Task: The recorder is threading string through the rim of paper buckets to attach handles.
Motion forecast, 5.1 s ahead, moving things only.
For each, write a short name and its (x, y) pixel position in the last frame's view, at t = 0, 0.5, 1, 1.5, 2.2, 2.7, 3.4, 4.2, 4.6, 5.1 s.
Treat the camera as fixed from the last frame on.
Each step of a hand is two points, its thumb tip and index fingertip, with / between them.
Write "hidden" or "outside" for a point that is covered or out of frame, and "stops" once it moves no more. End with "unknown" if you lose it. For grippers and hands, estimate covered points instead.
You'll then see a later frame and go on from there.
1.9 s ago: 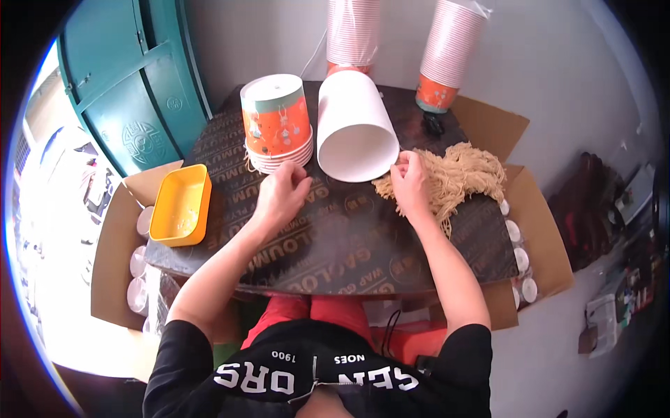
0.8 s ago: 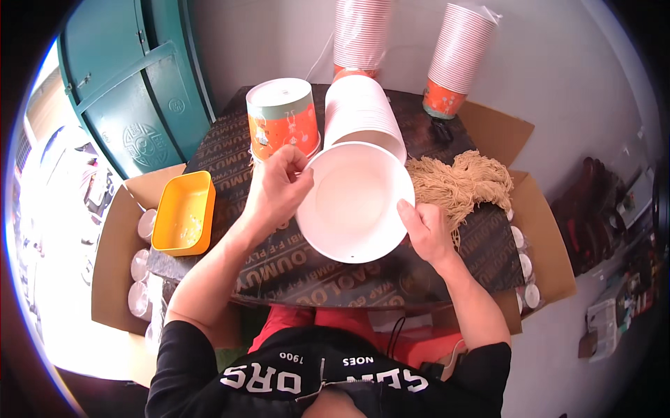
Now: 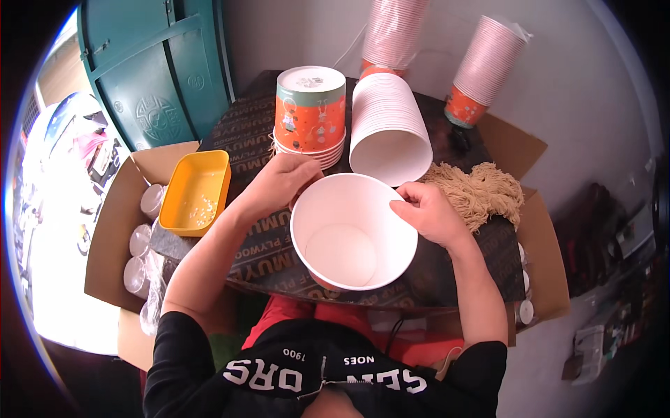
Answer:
orange printed paper bucket: (352, 233) (344, 232) (338, 218) (343, 208) (343, 203) (345, 199) (343, 201) (343, 200) (355, 197) (342, 202)
left hand: (315, 169)/(319, 185) (332, 284)/(341, 183) (341, 268)/(347, 220) (338, 284)/(347, 242) (350, 252)/(348, 245) (347, 252)/(344, 245) (340, 257)/(338, 247) (337, 254)/(334, 251) (193, 189)/(191, 189) (176, 183)/(176, 164)
right hand: (392, 201)/(392, 208) (386, 187)/(381, 179) (397, 217)/(374, 218) (388, 224)/(371, 221) (371, 245)/(364, 244) (357, 250)/(356, 249) (355, 251)/(354, 253) (353, 251)/(356, 251) (366, 239)/(376, 236) (425, 227)/(428, 218)

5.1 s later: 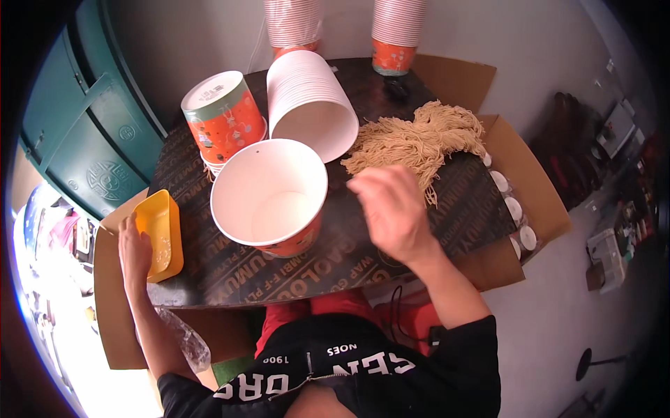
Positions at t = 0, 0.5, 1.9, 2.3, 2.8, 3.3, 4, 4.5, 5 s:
single strand of tan string: hidden hidden hidden (450, 190) (466, 191) (467, 190) (464, 192) (408, 237) (386, 237)
left hand: (138, 234)/(132, 218) (163, 217)/(161, 200) (182, 234)/(192, 233) (333, 317)/(336, 308) (330, 296)/(332, 293) (317, 297)/(318, 296) (315, 294)/(315, 296) (313, 298)/(314, 299) (277, 276)/(281, 277)
right hand: (364, 194)/(362, 183) (423, 173)/(438, 178) (457, 185)/(466, 193) (455, 195)/(459, 205) (491, 196)/(491, 197) (488, 192)/(489, 189) (485, 206)/(487, 205) (363, 327)/(368, 321) (326, 260)/(313, 251)

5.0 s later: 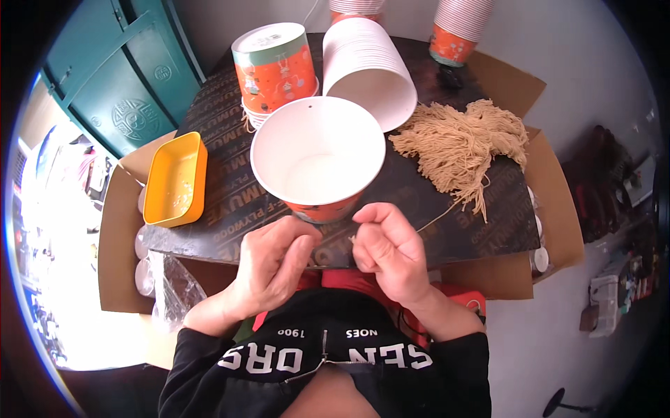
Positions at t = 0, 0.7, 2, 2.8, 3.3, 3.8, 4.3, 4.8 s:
orange printed paper bucket: (318, 160) (318, 160) (318, 160) (318, 160) (304, 173) (305, 173) (310, 173) (300, 174)
single strand of tan string: (432, 222) (419, 231) (429, 230) (424, 232) stops
left hand: (310, 241)/(314, 243) (329, 247)/(324, 251) (323, 249)/(342, 224) (328, 222)/(317, 225) (321, 206)/(327, 198) (328, 216)/(338, 207) (330, 223)/(343, 212) (314, 211)/(309, 212)
right hand: (368, 233)/(353, 221) (341, 250)/(346, 250) (359, 237)/(361, 238) (353, 244)/(357, 246) (351, 226)/(356, 232) (350, 227)/(355, 231) (346, 226)/(351, 226) (349, 232)/(354, 226)

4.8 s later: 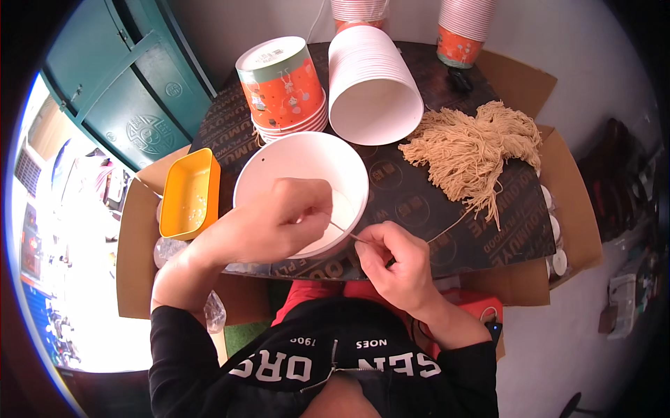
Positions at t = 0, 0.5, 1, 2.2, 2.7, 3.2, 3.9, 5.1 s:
orange printed paper bucket: (304, 192) (316, 180) stops
single strand of tan string: (432, 239) (443, 228) (379, 223) (380, 228) (369, 218) (364, 193) (370, 195) (362, 198)
left hand: (321, 226)/(316, 227) (343, 219)/(343, 225) (331, 208)/(338, 198) (339, 203)/(328, 219) (346, 216)/(350, 208) (360, 218)/(362, 214) (358, 212)/(354, 212) (345, 207)/(346, 205)
right hand: (358, 245)/(363, 240) (377, 235)/(373, 227) (382, 229)/(373, 215) (369, 232)/(377, 217) (378, 221)/(380, 217) (373, 182)/(366, 184) (369, 223)/(378, 219) (366, 206)/(354, 194)

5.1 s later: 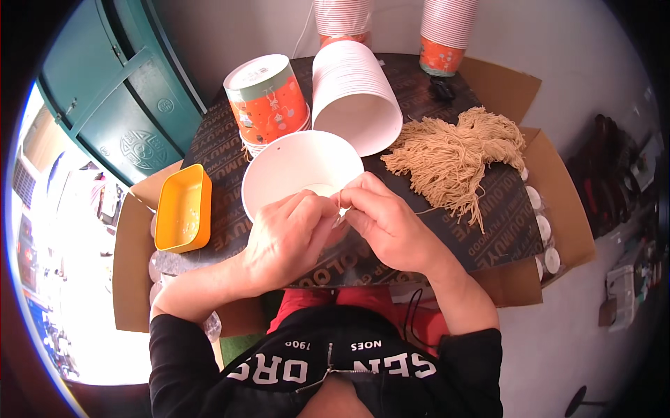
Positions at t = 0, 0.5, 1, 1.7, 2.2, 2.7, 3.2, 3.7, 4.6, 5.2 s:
orange printed paper bucket: (305, 186) (305, 186) (305, 186) (305, 186) (305, 186) (305, 186) (305, 186) (305, 186) (277, 189) (284, 186)
single strand of tan string: (343, 207) (354, 218) (345, 214) (343, 216) (346, 227) (358, 245) (350, 238) (343, 226) (375, 166) (351, 176)
left hand: (328, 216)/(327, 213) (319, 213)/(313, 214) (315, 205)/(313, 201) (335, 221)/(322, 215) (336, 222)/(330, 219) (324, 220)/(323, 218) (316, 217)/(313, 218) (318, 208)/(316, 209) (296, 235)/(296, 224) (348, 256)/(349, 251)
right hand: (347, 215)/(336, 203) (348, 234)/(349, 227) (350, 236)/(346, 231) (344, 215)/(337, 221) (352, 219)/(340, 224) (368, 252)/(376, 251) (373, 254)/(379, 258) (373, 233)/(375, 242) (426, 177)/(416, 171) (396, 188)/(385, 182)

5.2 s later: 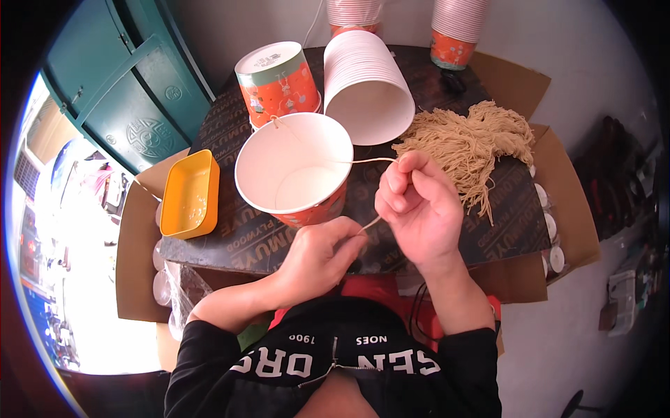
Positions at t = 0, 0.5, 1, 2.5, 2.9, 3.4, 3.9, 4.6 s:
orange printed paper bucket: (296, 170) (296, 170) (293, 176) (294, 177) (283, 177) (276, 170) stops
single strand of tan string: (364, 161) (354, 163) (354, 156) (352, 149) (350, 157) (344, 178) (334, 189) (326, 183)
left hand: (358, 243)/(359, 238) (340, 251)/(328, 250) (282, 222)/(277, 216) (321, 213)/(326, 208) (320, 205)/(313, 208) (336, 205)/(335, 207) (331, 208)/(329, 203) (327, 203)/(319, 201)
right hand: (410, 174)/(399, 167) (351, 250)/(352, 236) (351, 228)/(357, 231) (347, 219)/(353, 223) (364, 212)/(357, 198) (358, 184)/(346, 159) (352, 187)/(348, 173) (342, 197)/(340, 192)

